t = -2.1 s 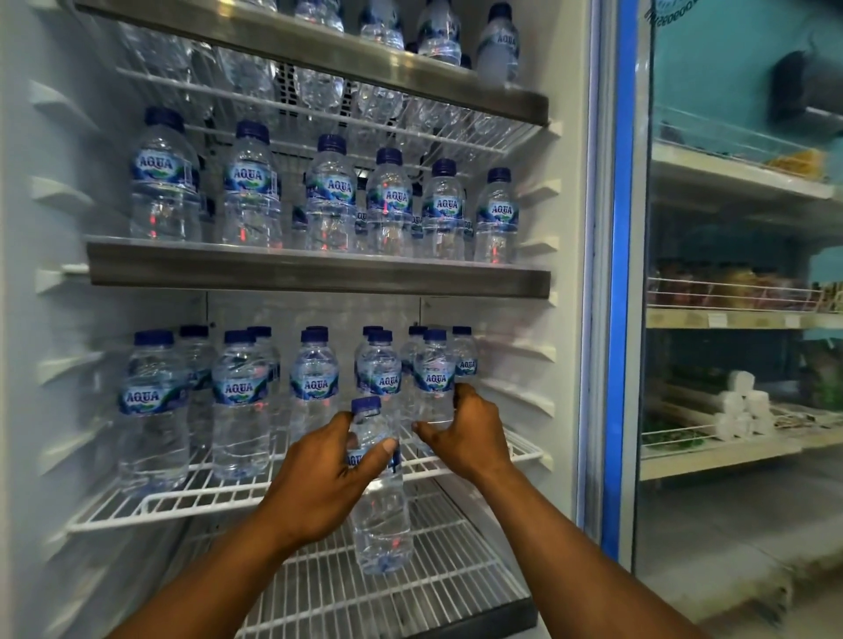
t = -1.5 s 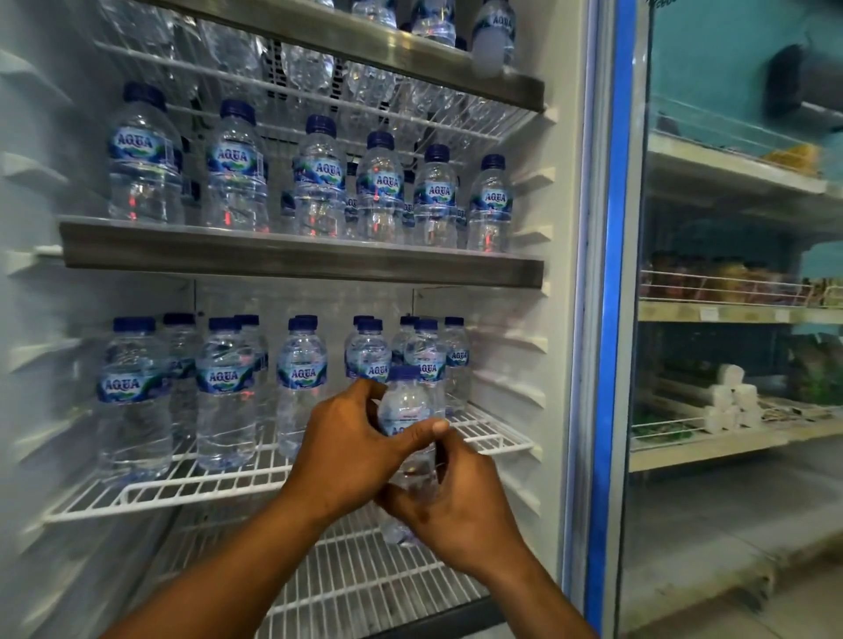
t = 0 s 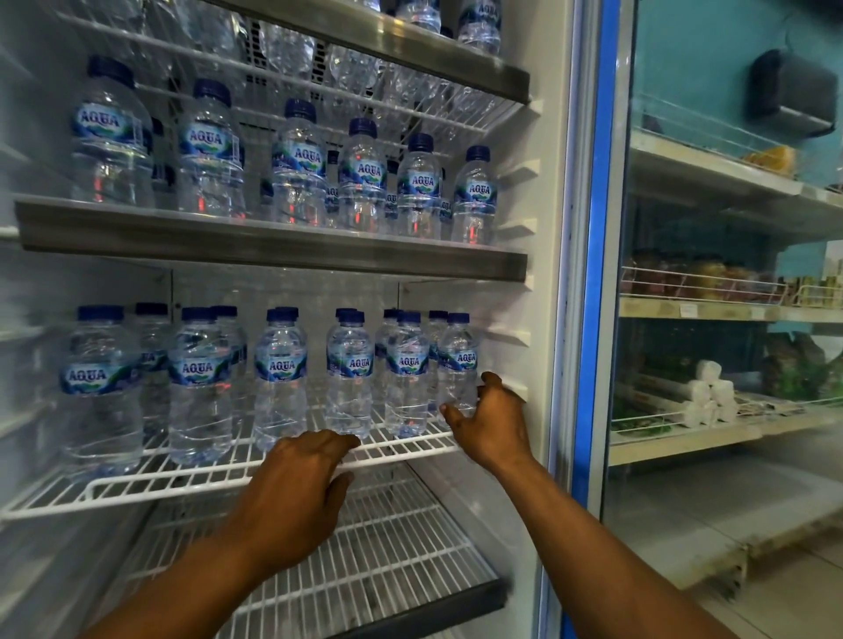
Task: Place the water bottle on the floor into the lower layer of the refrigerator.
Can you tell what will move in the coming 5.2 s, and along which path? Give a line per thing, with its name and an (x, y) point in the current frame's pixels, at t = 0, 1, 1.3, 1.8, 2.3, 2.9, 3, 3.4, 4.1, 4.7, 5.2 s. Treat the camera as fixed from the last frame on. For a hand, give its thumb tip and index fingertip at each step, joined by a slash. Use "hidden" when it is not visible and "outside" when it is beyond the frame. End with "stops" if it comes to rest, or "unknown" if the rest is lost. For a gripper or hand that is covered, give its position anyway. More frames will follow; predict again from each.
small Aqua water bottle: hidden hidden hidden hidden hidden hidden hidden hidden (116, 566) (132, 555) (140, 547)
left hand: (351, 485)/(360, 445) (305, 545)/(322, 480) outside unknown
right hand: (443, 405)/(468, 381) (425, 422)/(437, 400) outside unknown

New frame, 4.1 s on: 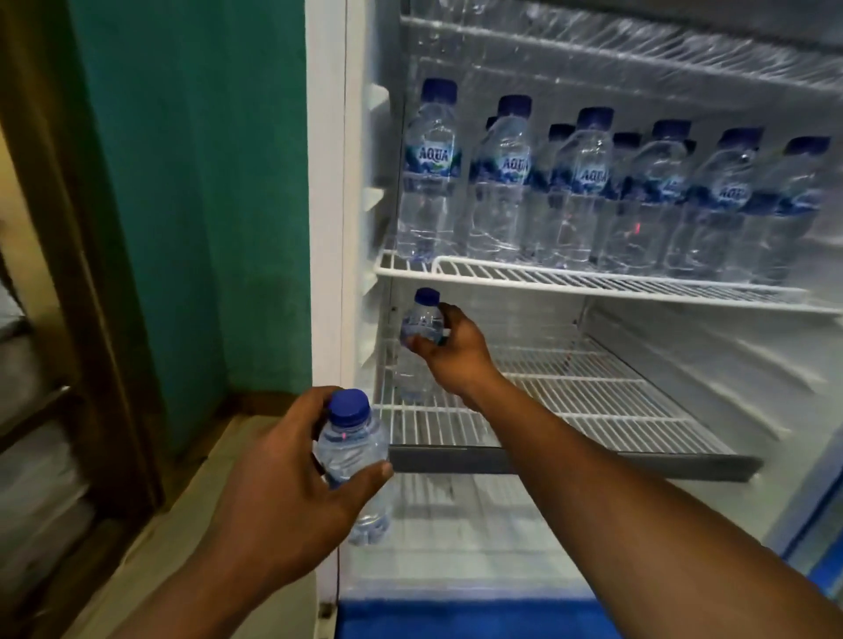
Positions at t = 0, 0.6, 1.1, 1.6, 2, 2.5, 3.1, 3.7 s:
small Aqua water bottle: (356, 465) (373, 462) (406, 476) (412, 477) (468, 430) (479, 347) (466, 340) (464, 340)
left hand: (399, 481)/(362, 395) (418, 483)/(382, 398) (449, 491)/(411, 409) (457, 476)/(418, 401) (479, 392)/(449, 342) (450, 442)/(436, 418) (447, 444)/(431, 437) (443, 477)/(436, 422)
right hand: (407, 338)/(421, 316) (399, 379)/(420, 349) (402, 376)/(420, 346) (434, 388)/(435, 360) (453, 465)/(457, 403) (456, 357)/(481, 340) (449, 371)/(473, 342) (458, 388)/(473, 358)

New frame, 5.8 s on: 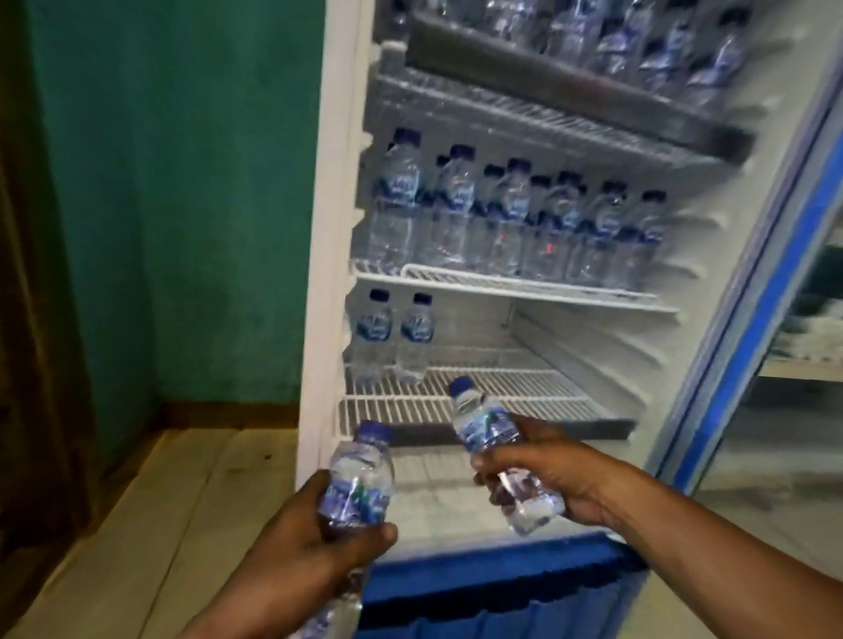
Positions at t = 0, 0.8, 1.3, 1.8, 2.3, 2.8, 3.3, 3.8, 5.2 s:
small Aqua water bottle: (504, 455) (459, 339) stops
small Aqua water bottle: (348, 527) (410, 395) (438, 382) (435, 384) (431, 382) (457, 378) (476, 372) (520, 356) (492, 343)
left hand: (419, 519)/(392, 469) (437, 401)/(411, 383) (456, 377)/(432, 362) (453, 375)/(427, 359) (453, 373)/(421, 356) (471, 383)/(434, 346) (490, 381)/(458, 346) (513, 347)/(485, 327) (468, 346)/(459, 300)
right hand: (480, 471)/(480, 447) (440, 351)/(458, 333) (452, 361)/(464, 331) (445, 364)/(464, 339) (439, 368)/(460, 343) (442, 374)/(457, 346) (481, 376)/(476, 360) (516, 376)/(508, 354) (476, 371)/(492, 347)

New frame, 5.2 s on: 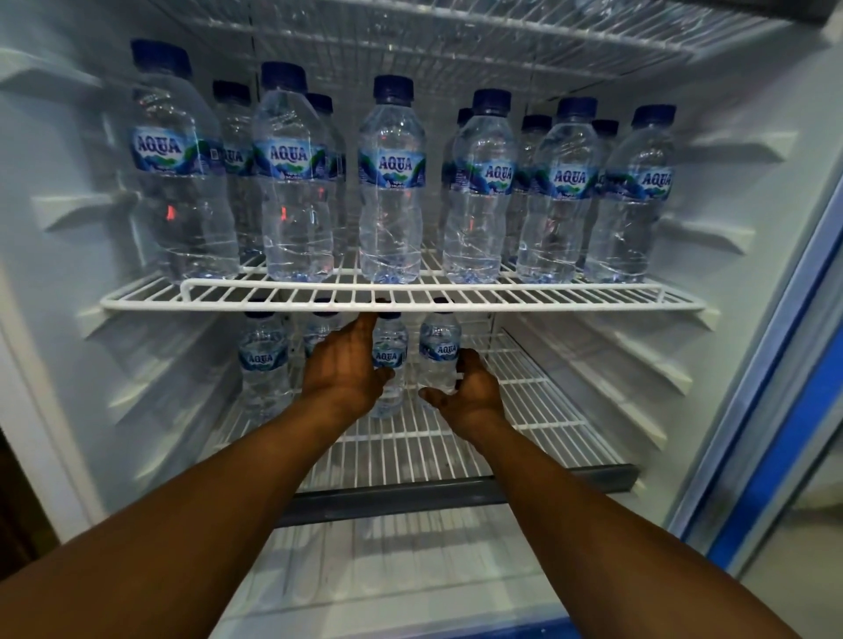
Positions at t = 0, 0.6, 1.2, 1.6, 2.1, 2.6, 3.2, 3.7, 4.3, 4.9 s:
small Aqua water bottle: hidden hidden hidden outside outside outside outside outside (558, 383) (516, 361)
small Aqua water bottle: hidden hidden hidden outside outside outside outside outside (436, 465) (433, 467)
left hand: (394, 367)/(378, 303) (390, 370)/(377, 303) (229, 488)/(238, 436) outside outside outside outside (288, 591)/(275, 473) (455, 409)/(433, 389) (439, 399)/(438, 397)
right hand: (419, 395)/(445, 359) (421, 397)/(447, 361) (327, 482)/(331, 478) outside outside outside outside (560, 469)/(495, 491) (503, 388)/(521, 345) (478, 382)/(506, 341)

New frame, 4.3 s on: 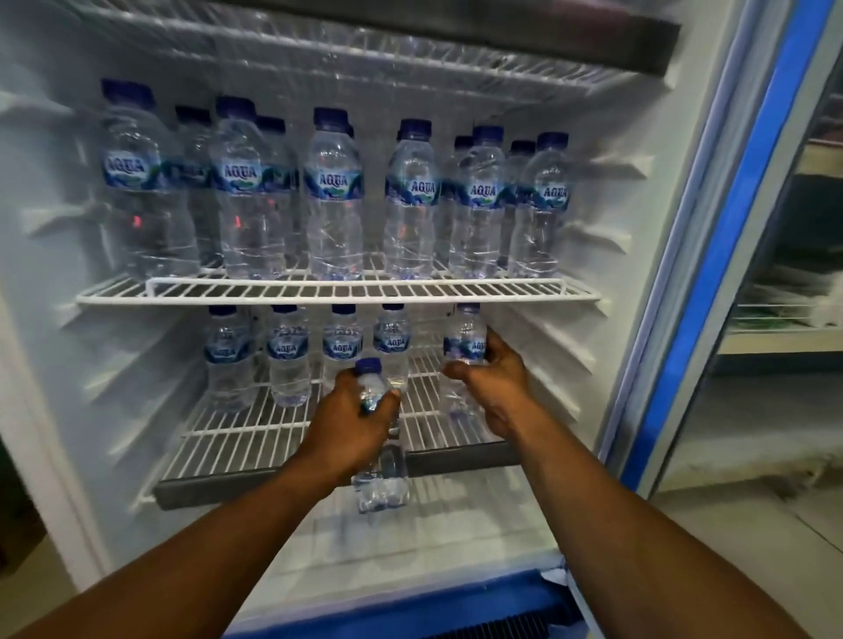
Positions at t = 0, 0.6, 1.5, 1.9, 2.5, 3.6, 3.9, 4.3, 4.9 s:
small Aqua water bottle: (465, 358) (444, 349) stops
small Aqua water bottle: (377, 436) (375, 439) (375, 441) (376, 440) (455, 396) (488, 345) stops
left hand: (394, 388)/(378, 373) (382, 381)/(383, 381) (383, 383)/(380, 383) (382, 380)/(378, 377) (434, 351)/(433, 336) (393, 419)/(384, 398) (392, 419)/(383, 398) (392, 417)/(384, 396) (385, 427)/(387, 395)
right hand: (442, 372)/(458, 335) (426, 370)/(452, 333) (427, 376)/(449, 342) (443, 382)/(451, 366) (455, 399)/(448, 388) (471, 372)/(492, 344) (469, 376)/(494, 344) (472, 377)/(492, 350) (452, 409)/(460, 387)

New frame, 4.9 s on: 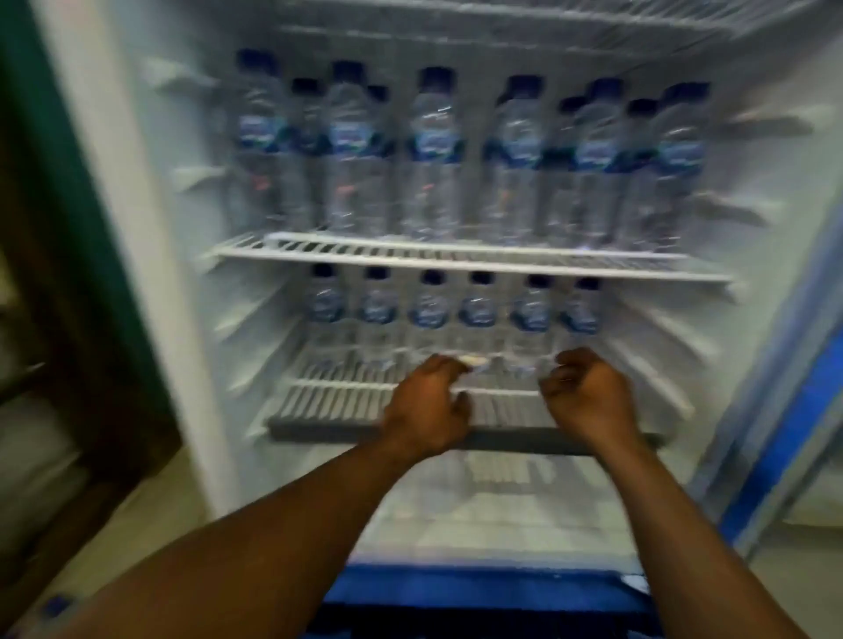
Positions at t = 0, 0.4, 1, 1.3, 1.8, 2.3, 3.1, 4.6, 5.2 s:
small Aqua water bottle: hidden outside outside outside outside (86, 627) (309, 350) (301, 351) (245, 311)
small Aqua water bottle: hidden outside outside outside outside (69, 563) (209, 438) (238, 434) (290, 411)
left hand: (467, 397)/(470, 367) (208, 559)/(229, 518) outside outside outside outside (199, 463)/(170, 389) (235, 463)/(206, 393) (281, 418)/(267, 359)
right hand: (538, 388)/(548, 368) (235, 525)/(218, 526) outside outside outside outside/(66, 613) (282, 367)/(315, 327) (280, 390)/(319, 343) (237, 471)/(257, 393)

